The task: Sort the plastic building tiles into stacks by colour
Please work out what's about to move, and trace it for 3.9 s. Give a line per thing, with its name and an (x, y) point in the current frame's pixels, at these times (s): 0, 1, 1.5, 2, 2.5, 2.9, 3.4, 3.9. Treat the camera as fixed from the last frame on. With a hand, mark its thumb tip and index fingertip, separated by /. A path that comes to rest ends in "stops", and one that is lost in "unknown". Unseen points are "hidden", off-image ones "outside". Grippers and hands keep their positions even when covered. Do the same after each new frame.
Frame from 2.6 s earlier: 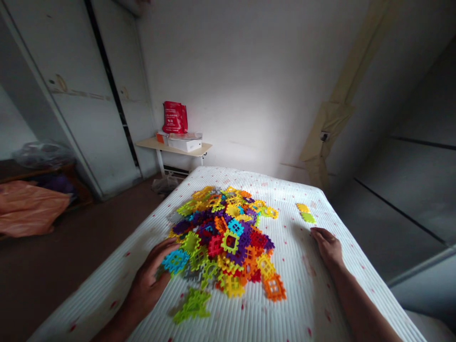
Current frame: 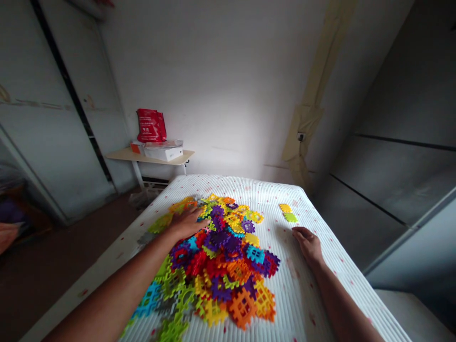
solid blue plastic tile: hidden hidden hidden (215, 199) (260, 228) (268, 235) (300, 231) (300, 229)
pile of multicoloured plastic tiles: (212, 256) (217, 250) (220, 246) stops
right hand: (294, 231)/(292, 231) (294, 231)/(292, 231) (295, 230)/(292, 230) (296, 231)/(292, 230) (277, 235)/(276, 226) (269, 244)/(267, 229) (305, 239)/(295, 229) (294, 232)/(299, 231)

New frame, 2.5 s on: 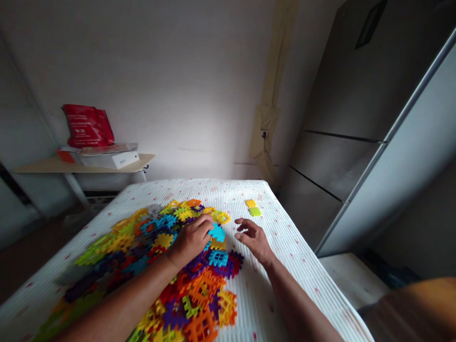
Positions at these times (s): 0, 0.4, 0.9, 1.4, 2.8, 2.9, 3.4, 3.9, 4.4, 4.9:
solid blue plastic tile: (217, 232) (224, 237) (261, 225) stops
blue window tile: (218, 258) (218, 258) (218, 258) (218, 258) (216, 250) (215, 246) (219, 241) (232, 236) (266, 238) (260, 229)
left hand: (205, 230)/(212, 233) (214, 235)/(224, 233) (214, 259)/(227, 253) (215, 259)/(227, 255) (211, 244)/(207, 247) (211, 241)/(207, 245) (217, 234)/(212, 239) (223, 244)/(221, 244) (214, 271)/(222, 263) (214, 271)/(221, 264)
right hand: (237, 235)/(237, 225) (229, 246)/(228, 230) (267, 231)/(259, 223) (258, 226)/(263, 224) (271, 221)/(269, 219) (269, 220)/(267, 219) (217, 256)/(221, 233) (240, 249)/(232, 225) (274, 244)/(262, 234) (262, 239)/(257, 225)

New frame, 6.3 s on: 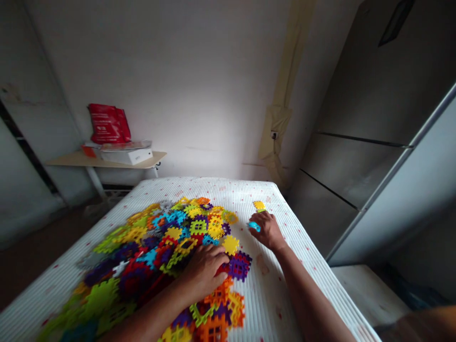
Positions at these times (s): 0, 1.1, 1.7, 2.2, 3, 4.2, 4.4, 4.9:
solid yellow plastic tile: (230, 244) (228, 249) (224, 233) (223, 235) (260, 199) (258, 204) stops
left hand: (222, 273)/(229, 266) (220, 253)/(231, 248) (217, 230)/(221, 230) (217, 232)/(221, 232) (215, 240)/(222, 227) (214, 241)/(222, 233) (215, 239)/(222, 232) (217, 245)/(228, 246)
right hand: (250, 229)/(248, 223) (241, 241)/(234, 241) (239, 233)/(234, 234) (231, 230)/(228, 238) (263, 203)/(265, 200) (264, 207)/(262, 202) (264, 198)/(262, 197) (237, 189)/(236, 191)

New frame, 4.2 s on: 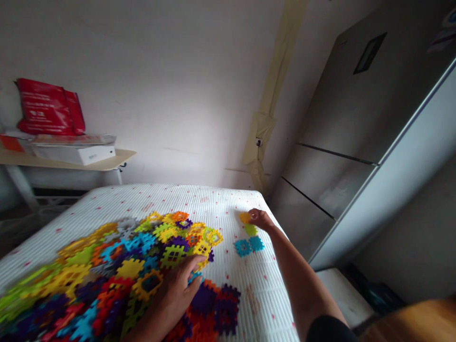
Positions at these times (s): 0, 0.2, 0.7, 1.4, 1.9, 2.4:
left hand: (194, 275)/(204, 261) (195, 272)/(205, 261) (198, 285)/(212, 282) (111, 284)/(125, 278) (112, 293)/(125, 276) (112, 295)/(126, 277)
right hand: (251, 221)/(249, 215) (252, 211)/(250, 210) (224, 203)/(222, 204) (220, 244)/(212, 245) (197, 258)/(194, 250) (184, 267)/(183, 247)

